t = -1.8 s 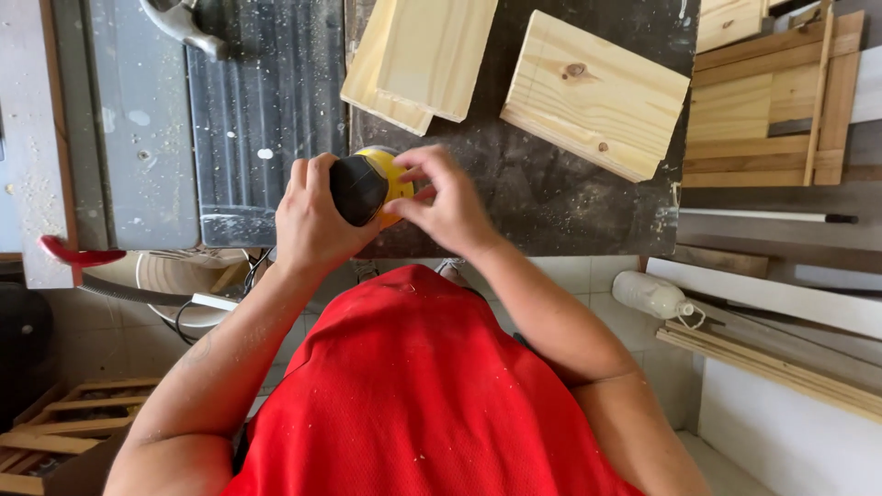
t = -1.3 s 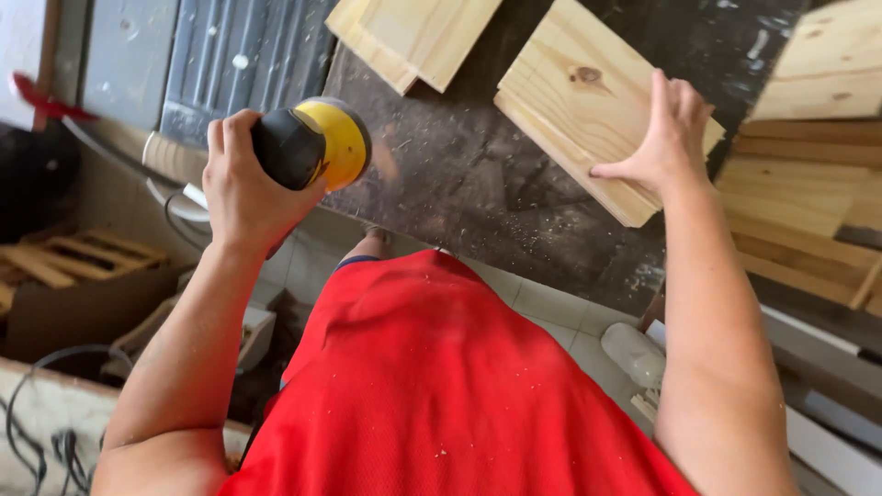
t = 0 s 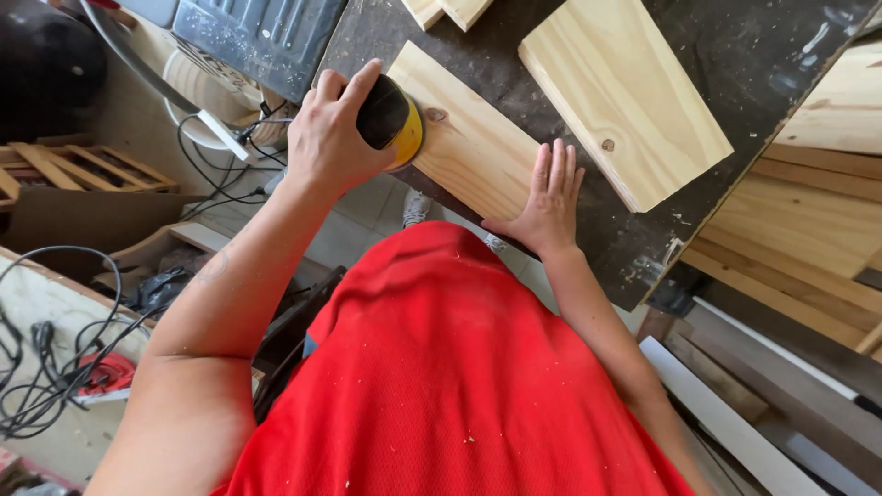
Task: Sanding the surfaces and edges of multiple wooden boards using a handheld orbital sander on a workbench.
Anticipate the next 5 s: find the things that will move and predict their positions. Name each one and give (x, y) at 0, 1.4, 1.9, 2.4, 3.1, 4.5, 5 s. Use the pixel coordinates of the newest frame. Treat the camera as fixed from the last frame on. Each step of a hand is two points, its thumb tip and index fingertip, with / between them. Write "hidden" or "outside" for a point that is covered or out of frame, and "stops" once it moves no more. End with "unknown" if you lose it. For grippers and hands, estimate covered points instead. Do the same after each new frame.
yellow and black orbital sander: (387, 121) (511, 141) (429, 66) (397, 141) (384, 125) (468, 100) (483, 149)
left hand: (390, 148)/(376, 64) (520, 157)/(524, 96) (430, 74)/outside (398, 172)/(378, 93) (379, 156)/(363, 81) (472, 120)/(460, 38) (484, 171)/(486, 102)
right hand: (479, 223)/(546, 146) (487, 227)/(555, 150) (494, 231)/(551, 153) (493, 236)/(545, 150) (481, 232)/(530, 145) (487, 232)/(531, 148) (488, 235)/(544, 153)

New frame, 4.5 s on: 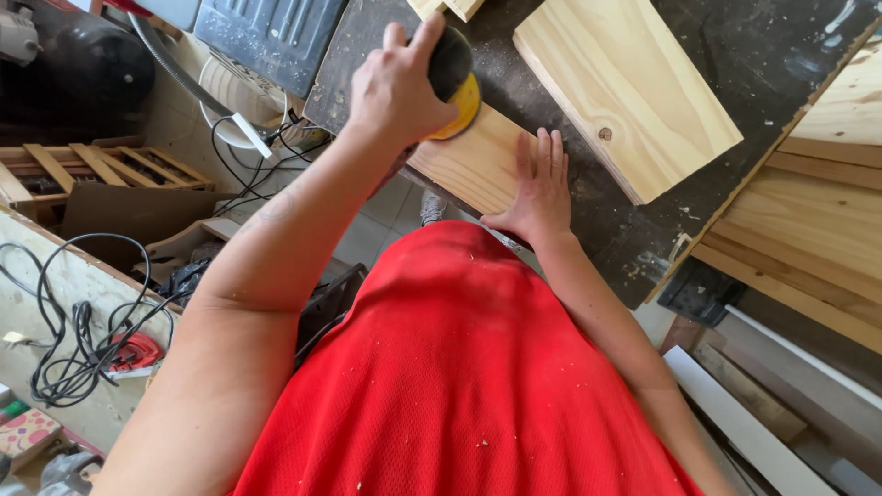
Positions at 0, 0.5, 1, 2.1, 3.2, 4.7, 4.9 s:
yellow and black orbital sander: (449, 83) (464, 131) (405, 62) (370, 98) (363, 119) (388, 37) (367, 53)
left hand: (455, 103)/(439, 20) (465, 153)/(464, 83) (406, 72)/(387, 2) (370, 116)/(344, 43) (363, 138)/(341, 61) (383, 43)/(357, 0) (359, 69)/(340, 6)
right hand: (483, 222)/(524, 134) (484, 224)/(538, 139) (487, 225)/(538, 138) (482, 221)/(543, 139) (484, 223)/(541, 138) stops

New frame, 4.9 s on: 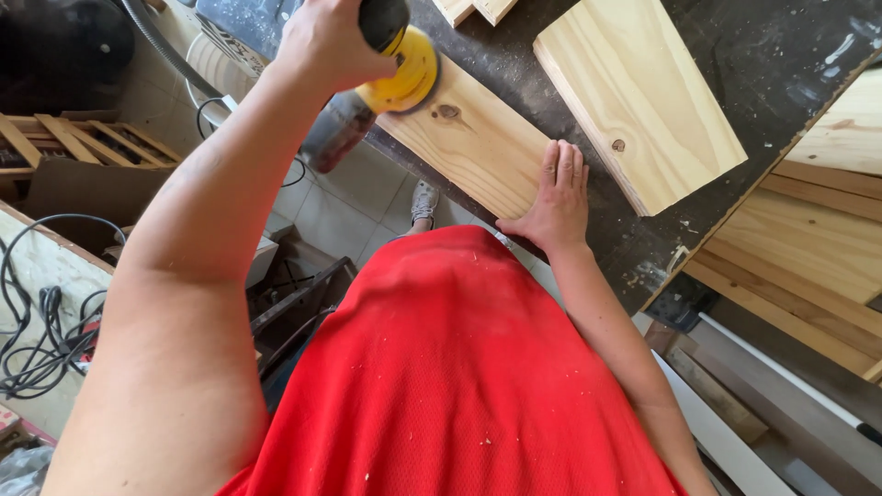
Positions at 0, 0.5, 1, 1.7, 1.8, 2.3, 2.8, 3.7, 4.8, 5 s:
yellow and black orbital sander: (394, 51) (379, 127) (498, 105) (441, 84) (452, 77) (497, 174) (404, 109) (410, 112) (426, 82) (444, 64)
left hand: (385, 67)/(370, 0) (379, 159)/(361, 79) (504, 117)/(502, 48) (442, 101)/(429, 21) (451, 87)/(439, 14) (502, 200)/(509, 134) (398, 134)/(385, 50) (402, 134)/(393, 54) (419, 102)/(413, 19) (431, 78)/(432, 7)
right hand: (495, 224)/(554, 143) (498, 226)/(554, 144) (498, 230)/(556, 148) (498, 230)/(570, 156) (497, 231)/(570, 156) (491, 236)/(573, 160) (491, 230)/(564, 159) stops

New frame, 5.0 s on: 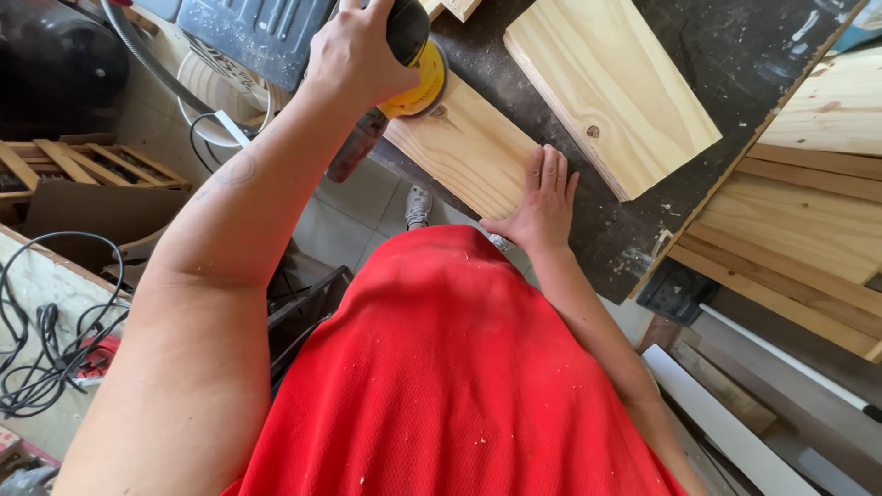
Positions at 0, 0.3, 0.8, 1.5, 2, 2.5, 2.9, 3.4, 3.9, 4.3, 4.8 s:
yellow and black orbital sander: (411, 58) (381, 98) (392, 83) (427, 138) (418, 164) (382, 83) (497, 123) (419, 155) (230, 163) (164, 205) (153, 179)
short pine board with a dark knot: (464, 139) (464, 140) (465, 141) (460, 148) (456, 148) (458, 146) (462, 144) (461, 145) (441, 139) (427, 149) (344, 130)
left hand: (399, 72)/(395, 4) (376, 124)/(358, 47) (385, 99)/(373, 26) (431, 168)/(418, 91) (440, 191)/(412, 119) (384, 101)/(360, 25) (519, 130)/(504, 62) (422, 185)/(411, 109) (245, 194)/(190, 127) (184, 229)/(120, 188) (174, 207)/(103, 161)
right hand: (481, 225)/(537, 148) (479, 227)/(540, 148) (482, 227)/(537, 146) (482, 228)/(535, 146) (489, 232)/(532, 147) (481, 231)/(534, 146) (483, 231)/(551, 147) (476, 231)/(539, 151) (483, 95)/(418, 138) (433, 119)/(397, 181) (365, 176)/(328, 80)

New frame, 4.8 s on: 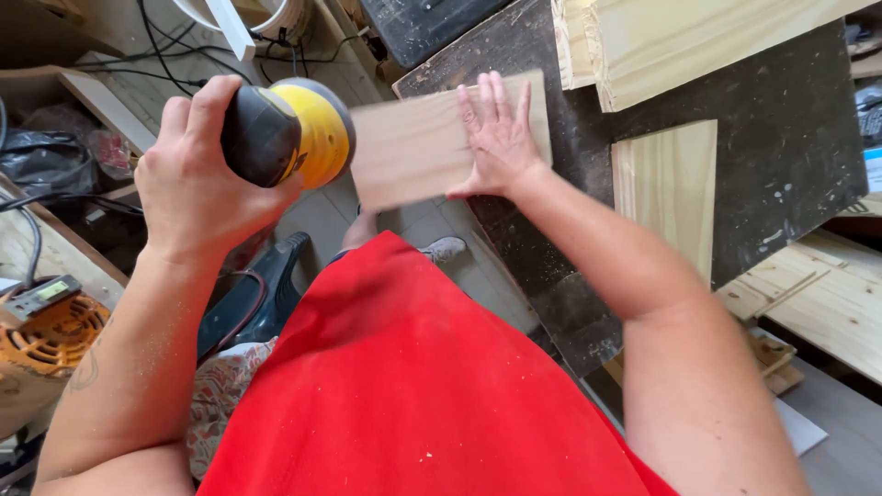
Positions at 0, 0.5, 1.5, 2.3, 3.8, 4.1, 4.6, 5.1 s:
yellow and black orbital sander: (287, 135) (435, 168) (577, 218) (623, 264) (554, 245) (549, 184) (591, 154) (604, 259)
short pine board with a dark knot: (449, 143) (528, 189) (538, 217) (543, 218) (545, 214) stops
left hand: (291, 177)/(237, 86) (434, 205)/(439, 112) (569, 237)/(600, 172) (617, 279)/(653, 239) (541, 271)/(577, 208) (542, 201)/(567, 136) (589, 161)/(606, 112) (591, 283)/(634, 238)
right hand: (446, 197)/(461, 87) (500, 254)/(587, 207) (517, 290)/(598, 247) stops

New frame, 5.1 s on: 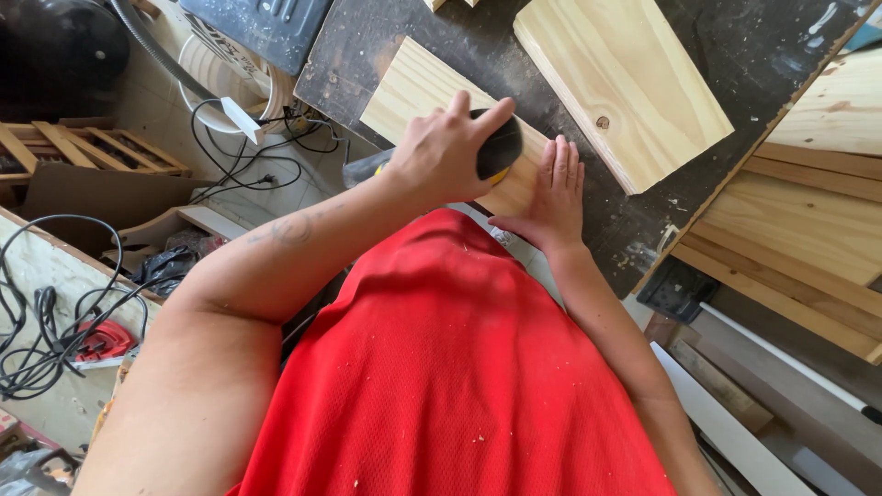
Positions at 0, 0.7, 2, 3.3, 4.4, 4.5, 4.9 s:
yellow and black orbital sander: (491, 145) (427, 92) (520, 178) (518, 187) (512, 181) (524, 178) (515, 170)
left hand: (495, 177)/(507, 106) (423, 119)/(421, 35) (500, 201)/(543, 150) (502, 218)/(543, 162) (482, 211)/(543, 145) (498, 203)/(560, 134) (502, 198)/(535, 131)
right hand: (486, 224)/(553, 143) (491, 227)/(569, 154) (497, 235)/(561, 161) stops

